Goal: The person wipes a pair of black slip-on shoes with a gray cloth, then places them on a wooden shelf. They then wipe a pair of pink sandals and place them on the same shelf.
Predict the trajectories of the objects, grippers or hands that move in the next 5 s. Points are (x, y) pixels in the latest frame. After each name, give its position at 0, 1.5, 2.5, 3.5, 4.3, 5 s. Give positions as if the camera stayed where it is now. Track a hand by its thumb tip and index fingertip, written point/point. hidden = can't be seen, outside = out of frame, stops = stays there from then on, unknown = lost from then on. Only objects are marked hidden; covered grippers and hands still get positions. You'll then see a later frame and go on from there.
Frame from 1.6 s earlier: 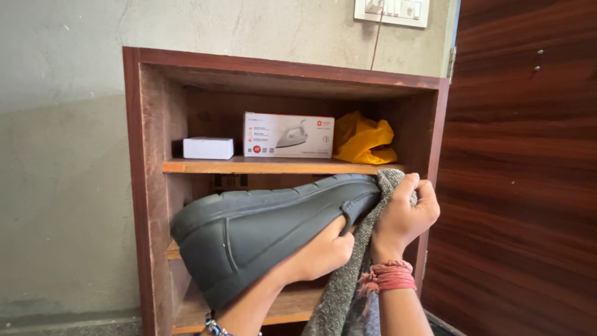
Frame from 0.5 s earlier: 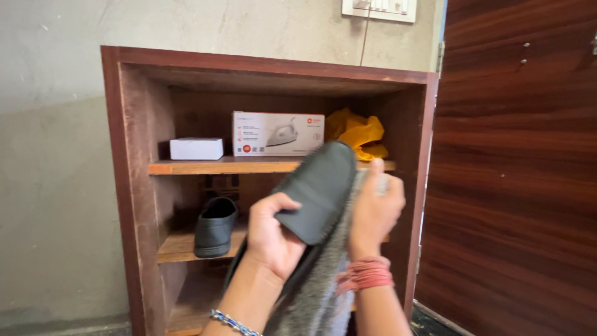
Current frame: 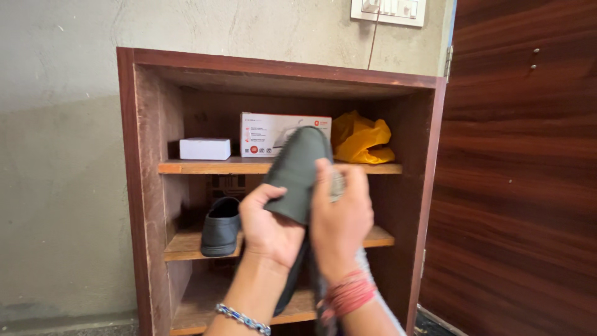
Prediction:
black slip-on shoe: (291, 191) (287, 239) (280, 246) (248, 219) (281, 225) (270, 251)
gray cloth: (336, 243) (349, 265) (342, 259) (290, 248) (318, 266) (353, 334)
left hand: (280, 189)/(296, 171) (329, 210)/(349, 212) (315, 199)/(342, 199) (256, 189)/(271, 185) (272, 183)/(304, 185) (252, 217)/(280, 216)
right hand: (323, 165)/(334, 175) (381, 161)/(383, 179) (371, 159)/(374, 169) (285, 213)/(299, 194) (338, 209)/(355, 195) (346, 330)/(358, 329)

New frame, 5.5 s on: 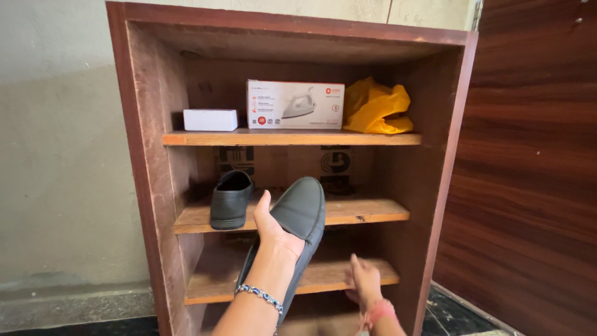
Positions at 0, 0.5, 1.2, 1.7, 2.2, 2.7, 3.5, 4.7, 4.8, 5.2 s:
black slip-on shoe: (289, 229) (278, 209) (325, 208) (321, 207) (277, 211) (276, 204) (276, 197) (283, 195) stops
left hand: (265, 190)/(295, 188) (241, 175)/(275, 170) (307, 168)/(298, 170) (316, 211)/(317, 208) (280, 205)/(283, 210) (281, 231)/(263, 218) (273, 243)/(265, 212) (269, 261)/(235, 217) (269, 263)/(236, 217) (268, 262)/(236, 213)
right hand: (352, 258)/(350, 262) (292, 224)/(299, 201) (346, 191)/(331, 196) (345, 191)/(329, 197) (286, 229)/(290, 210) (283, 218)/(295, 210) (274, 240)/(286, 217) (282, 252)/(282, 220) (283, 252)/(283, 220) (296, 249)/(298, 216)

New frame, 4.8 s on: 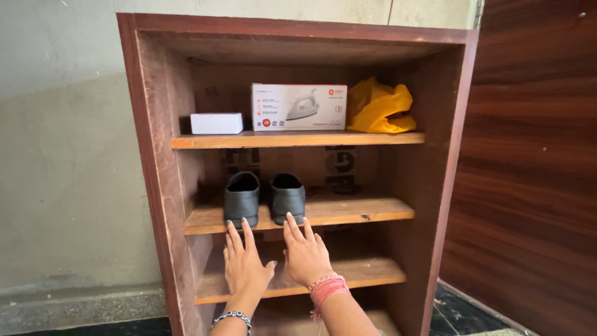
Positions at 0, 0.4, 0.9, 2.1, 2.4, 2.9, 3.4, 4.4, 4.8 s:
pink sandal with bow: hidden hidden hidden outside outside outside outside outside (575, 292)
left hand: (274, 265)/(242, 220) (274, 264)/(241, 215) (322, 242)/(285, 186) outside outside outside outside outside outside/(586, 334)
right hand: (288, 254)/(288, 221) (302, 250)/(303, 217) (364, 234)/(367, 194) outside outside outside outside outside outside

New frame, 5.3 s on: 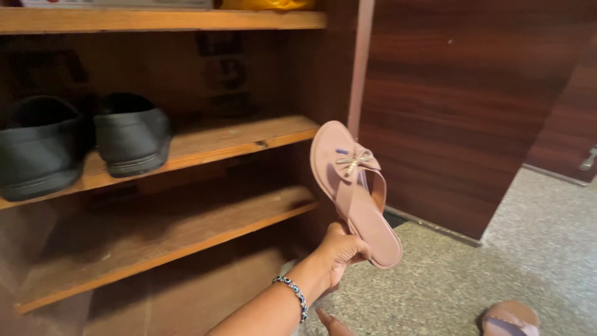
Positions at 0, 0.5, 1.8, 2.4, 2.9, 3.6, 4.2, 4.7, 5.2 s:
gray cloth: (297, 289) (289, 298) (459, 220) (418, 217) (492, 198) (545, 239) (552, 247) (539, 249) (522, 264)
pink sandal with bow: (354, 191) (304, 206) (352, 213) (414, 173) (423, 214) (454, 224) (496, 232) (505, 232) (480, 237)
left hand: (368, 251)/(370, 230) (306, 257)/(322, 231) (351, 252)/(350, 217) (379, 220)/(370, 196) (408, 247)/(412, 220) (409, 260)/(422, 224) (440, 256)/(448, 231) (439, 196)/(459, 235) (404, 185)/(442, 229)
right hand: (308, 334)/(319, 301) (277, 296)/(302, 279) (458, 179)/(445, 161) (401, 240)/(408, 174) (478, 213)/(467, 165) (537, 197)/(511, 160) (551, 193)/(534, 150) (528, 195)/(514, 149) (504, 200)/(489, 165)

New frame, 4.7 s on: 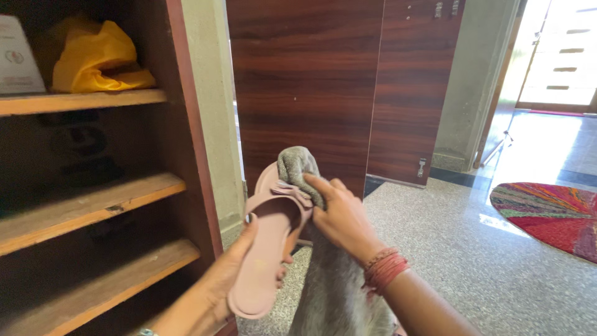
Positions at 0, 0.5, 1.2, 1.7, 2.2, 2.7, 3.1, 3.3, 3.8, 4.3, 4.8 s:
gray cloth: (322, 243) (316, 257) (269, 275) (268, 282) (273, 272) (275, 280) (253, 265) (283, 269) (289, 245) (274, 246) (255, 252)
pink sandal with bow: (266, 238) (253, 246) (251, 214) (257, 204) (244, 199) (250, 201) (225, 189) (249, 195) (257, 235) (251, 217) (224, 202)
left hand: (255, 219)/(286, 246) (226, 216)/(275, 244) (241, 209)/(258, 207) (242, 211)/(259, 211) (234, 200)/(256, 202) (232, 201)/(256, 199) (213, 189)/(245, 190) (229, 200)/(253, 195) (253, 222)/(262, 205) (243, 213)/(259, 214) (221, 196)/(237, 191)
right hand: (321, 204)/(309, 173) (310, 211)/(300, 187) (262, 227)/(272, 209) (267, 227)/(277, 216) (264, 231)/(275, 201) (263, 229)/(266, 192) (250, 266)/(244, 219) (270, 223)/(268, 182) (299, 196)/(301, 157) (290, 224)/(274, 178) (257, 255)/(248, 216)

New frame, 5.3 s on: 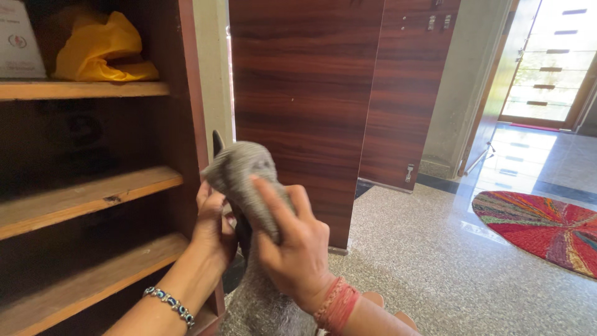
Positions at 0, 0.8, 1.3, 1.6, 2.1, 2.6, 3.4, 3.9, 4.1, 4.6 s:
gray cloth: (254, 224) (237, 245) (251, 234) (252, 250) (220, 243) (267, 259) (221, 228) (263, 236) (290, 231) (289, 275)
pink sandal with bow: (229, 198) (225, 226) (234, 234) (234, 248) (221, 211) (242, 241) (206, 164) (238, 170) (254, 195) (260, 221)
left hand: (223, 178)/(231, 176) (220, 198)/(236, 188) (228, 204)/(240, 206) (231, 215)/(245, 220) (204, 211)/(232, 205) (231, 211)/(245, 210) (186, 143)/(219, 137) (210, 174)/(250, 170) (231, 194)/(264, 194) (243, 228)/(263, 230)
right hand: (260, 223)/(257, 180) (250, 239)/(245, 202) (246, 240)/(252, 208) (254, 218)/(253, 183) (225, 260)/(230, 230) (259, 205)/(257, 175) (240, 236)/(230, 196) (283, 223)/(286, 196) (297, 210)/(298, 197) (327, 261)/(330, 245)

